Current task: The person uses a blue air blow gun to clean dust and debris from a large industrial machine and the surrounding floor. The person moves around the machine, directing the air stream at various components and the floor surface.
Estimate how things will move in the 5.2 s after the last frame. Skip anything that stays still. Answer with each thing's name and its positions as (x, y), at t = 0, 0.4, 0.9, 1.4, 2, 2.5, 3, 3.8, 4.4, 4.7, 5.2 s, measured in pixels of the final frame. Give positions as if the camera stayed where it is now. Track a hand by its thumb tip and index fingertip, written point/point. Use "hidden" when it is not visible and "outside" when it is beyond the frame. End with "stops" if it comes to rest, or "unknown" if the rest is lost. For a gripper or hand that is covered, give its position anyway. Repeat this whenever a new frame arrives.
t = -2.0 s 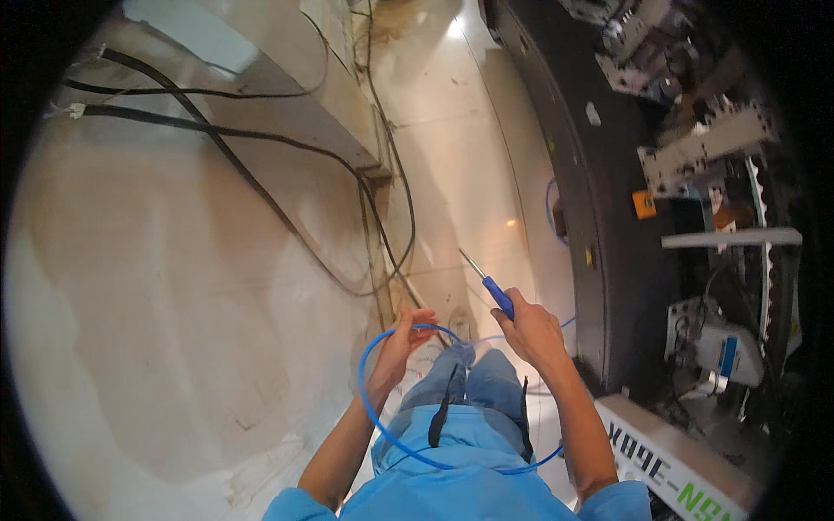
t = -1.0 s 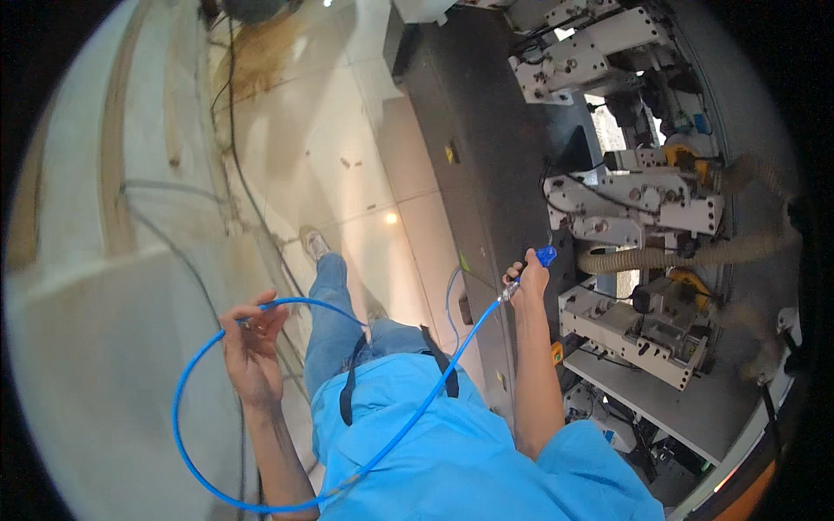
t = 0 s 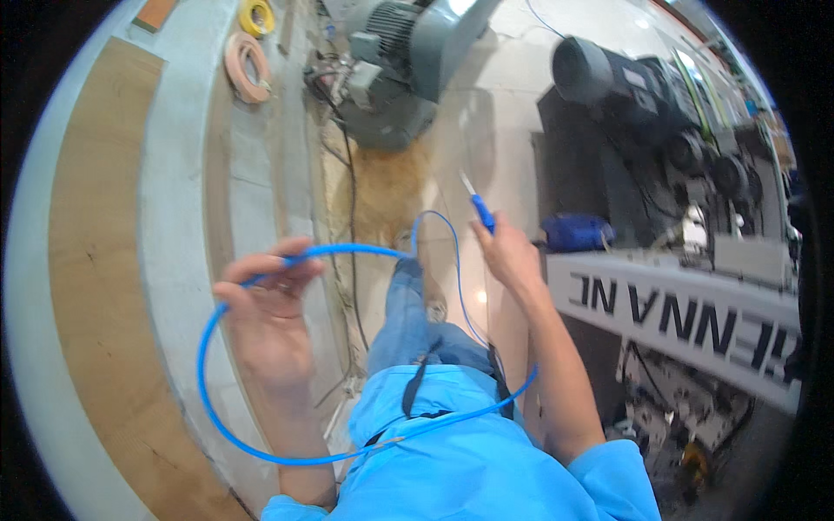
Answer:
blue air blow gun: (482, 212) (408, 147) (306, 149) (293, 85) (296, 14) outside outside (510, 27) (501, 34) (547, 46) (536, 2)
long blue air hose: (202, 371) (245, 172) (211, 269) (148, 215) (264, 99) (272, 88) (279, 89) (339, 97) outside outside outside
left hand: (220, 292)/(279, 262) (404, 95)/(436, 137) (293, 161)/(336, 174) (182, 170)/(224, 165) (224, 119)/(241, 129) (233, 102)/(245, 115) (239, 103)/(249, 120) (370, 73)/(392, 104) outside outside outside
right hand: (476, 227)/(495, 233) (408, 152)/(427, 158) (323, 154)/(325, 148) (300, 88)/(304, 88) (300, 17)/(304, 18) (355, 1)/(361, 3) outside (505, 32)/(520, 39) (506, 44)/(509, 43) (549, 50)/(550, 56) (535, 3)/(539, 10)

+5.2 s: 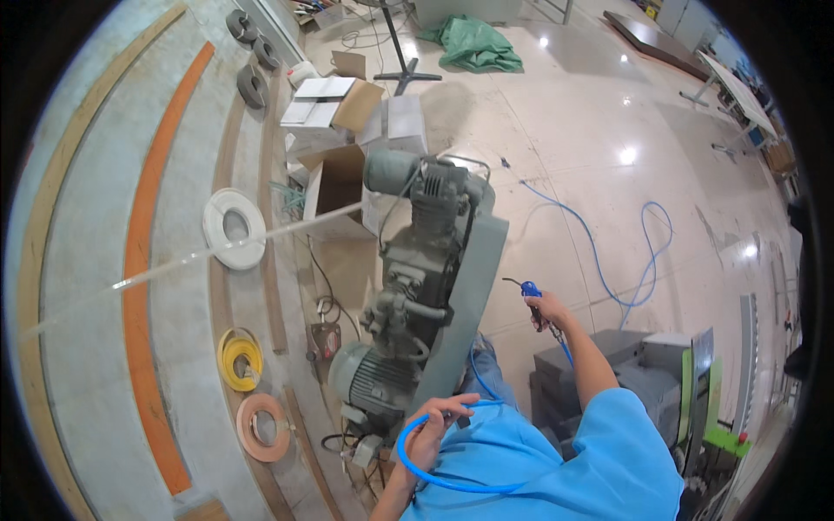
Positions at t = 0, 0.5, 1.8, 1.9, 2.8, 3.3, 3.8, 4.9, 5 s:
blue air blow gun: (530, 290) (552, 184) (473, 135) (482, 140) (480, 47) (522, 49) (568, 69) (594, 111) (589, 111)
long blue air hose: (403, 453) (454, 365) (515, 173) (515, 170) (538, 61) (501, 27) (484, 2) (602, 0) (614, 3)
left hand: (433, 409)/(464, 408) (474, 317)/(506, 327) (518, 146)/(536, 161) (519, 144)/(536, 160) (535, 50)/(541, 60) (506, 19)/(514, 30) (503, 3)/(508, 13) (617, 3)/(616, 9) (628, 5)/(626, 10)
right hand: (528, 299)/(532, 305) (555, 172)/(556, 195) (465, 135)/(475, 138) (477, 141)/(487, 145) (478, 48)/(488, 55) (518, 47)/(526, 55) (563, 65)/(568, 75) (599, 110)/(590, 111) (595, 112)/(589, 111)

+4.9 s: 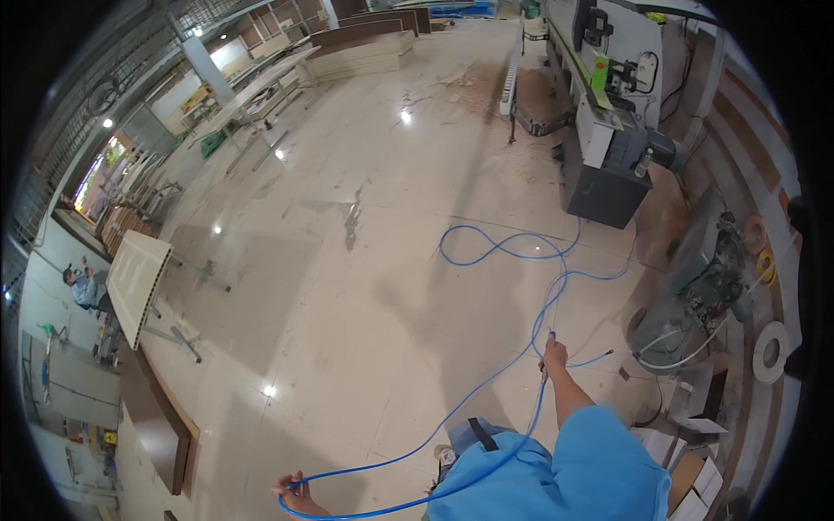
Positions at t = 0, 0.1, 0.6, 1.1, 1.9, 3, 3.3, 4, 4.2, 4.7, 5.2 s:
blue air blow gun: (551, 339) (564, 337) (517, 286) (564, 225) (482, 164) (329, 160) (267, 167) (271, 134) (257, 125) (274, 109) (271, 99)
long blue air hose: (306, 514) (286, 492) (258, 320) (312, 184) (349, 128) (245, 129) (226, 123) (211, 122) (217, 108) (228, 98) (239, 87)
left hand: (272, 487)/(288, 480) (252, 464)/(270, 462) (239, 274)/(254, 287) (291, 157)/(297, 165) (334, 118)/(344, 126) (244, 123)/(256, 126) (228, 119)/(239, 121) (215, 117)/(223, 119) (223, 101)/(231, 104) (232, 94)/(239, 97) (244, 83)/(249, 85)
right hand: (549, 334)/(544, 348) (564, 329)/(553, 344) (527, 277)/(518, 289) (572, 224)/(560, 227) (477, 161)/(478, 173) (326, 161)/(333, 162) (267, 167)/(271, 168) (268, 135)/(273, 135) (256, 126)/(261, 125) (271, 110)/(276, 110) (269, 101)/(273, 100)

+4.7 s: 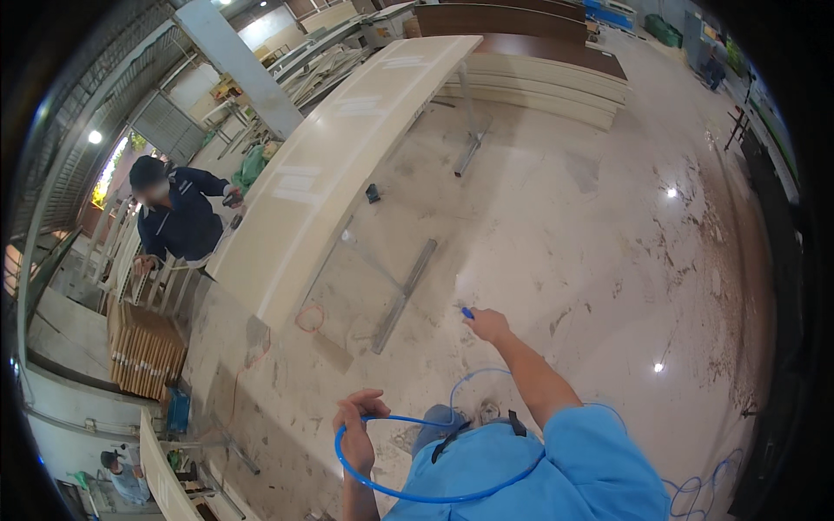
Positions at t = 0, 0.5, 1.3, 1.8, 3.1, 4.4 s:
blue air blow gun: (468, 314) (414, 212) (470, 118) (471, 78) (538, 102) (498, 238)
long blue air hose: (341, 456) (322, 236) (398, 86) (439, 59) (486, 37) (607, 54)
left hand: (338, 400)/(379, 395) (339, 200)/(365, 210) (411, 74)/(426, 87) (451, 52)/(461, 63) (499, 36)/(503, 46) (638, 33)/(645, 43)
right hand: (463, 323)/(472, 317) (413, 222)/(422, 216) (466, 121)/(472, 125) (470, 79)/(475, 82) (533, 100)/(539, 106) (499, 244)/(498, 235)

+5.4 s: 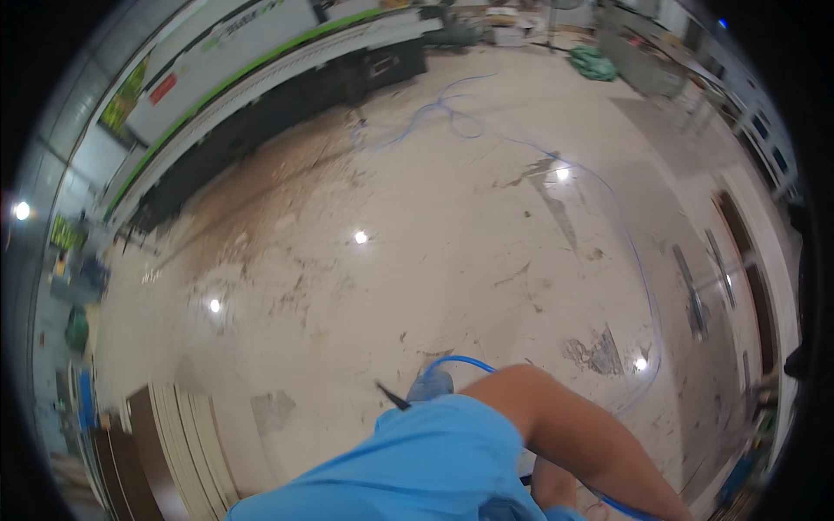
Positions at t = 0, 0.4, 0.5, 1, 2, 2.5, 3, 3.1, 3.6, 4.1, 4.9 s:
blue air blow gun: (480, 350) (502, 296) (509, 272) (467, 220) (433, 114) (428, 124) (380, 133) (375, 145) (354, 236) (289, 302) (213, 362)
long blue air hose: (463, 359) (541, 297) (527, 269) (508, 176) (401, 79) (400, 84) (480, 199) (498, 210) (520, 245) (477, 311) (346, 441)
left hand: outside (579, 279)/(575, 278) (558, 255)/(555, 253) (528, 162)/(527, 162) (409, 67)/(409, 70) (387, 85)/(405, 86) (473, 217)/(479, 218) (508, 224)/(513, 229) (555, 249)/(556, 257) (509, 302)/(504, 305) (354, 452)/(362, 442)
right hand: (511, 366)/(505, 385) (506, 286)/(498, 302) (512, 264)/(503, 278) (468, 211)/(469, 225) (435, 110)/(434, 118) (424, 125)/(434, 128) (385, 130)/(384, 133) (381, 142)/(380, 143) (362, 230)/(355, 229) (294, 297)/(292, 294) (216, 362)/(217, 358)

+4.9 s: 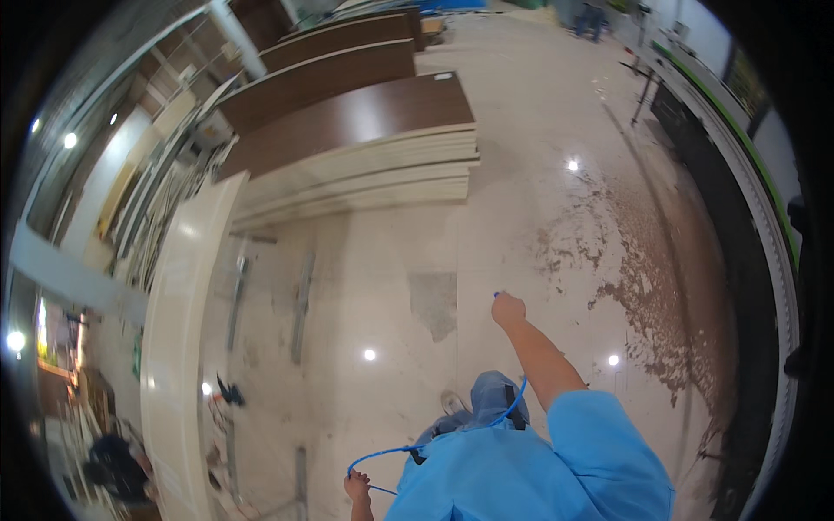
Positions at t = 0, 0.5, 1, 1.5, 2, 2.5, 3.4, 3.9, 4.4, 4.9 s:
blue air blow gun: (496, 296) (491, 198) (495, 127) (502, 94) (514, 70) (476, 54) (453, 41) (449, 32) (479, 33) (506, 28)
long blue air hose: (365, 457) (358, 323) (396, 235) (432, 161) (463, 114) (446, 67) (433, 49) (419, 36) (423, 28) (440, 19)
left hand: (350, 468)/(359, 475) (343, 318)/(350, 333) (397, 245)/(400, 265) (442, 174)/(444, 185) (478, 121)/(484, 127) (459, 71)/(463, 73) (444, 49)/(449, 51) (424, 36)/(426, 39) (426, 28)/(426, 30) (440, 20)/(439, 23)
right hand: (496, 304)/(501, 302) (491, 206)/(499, 206) (495, 131)/(501, 135) (501, 93)/(505, 98) (510, 71)/(516, 74) (478, 54)/(478, 54) (458, 41)/(457, 41) (453, 32)/(454, 33) (477, 33)/(479, 35) (502, 29)/(508, 31)

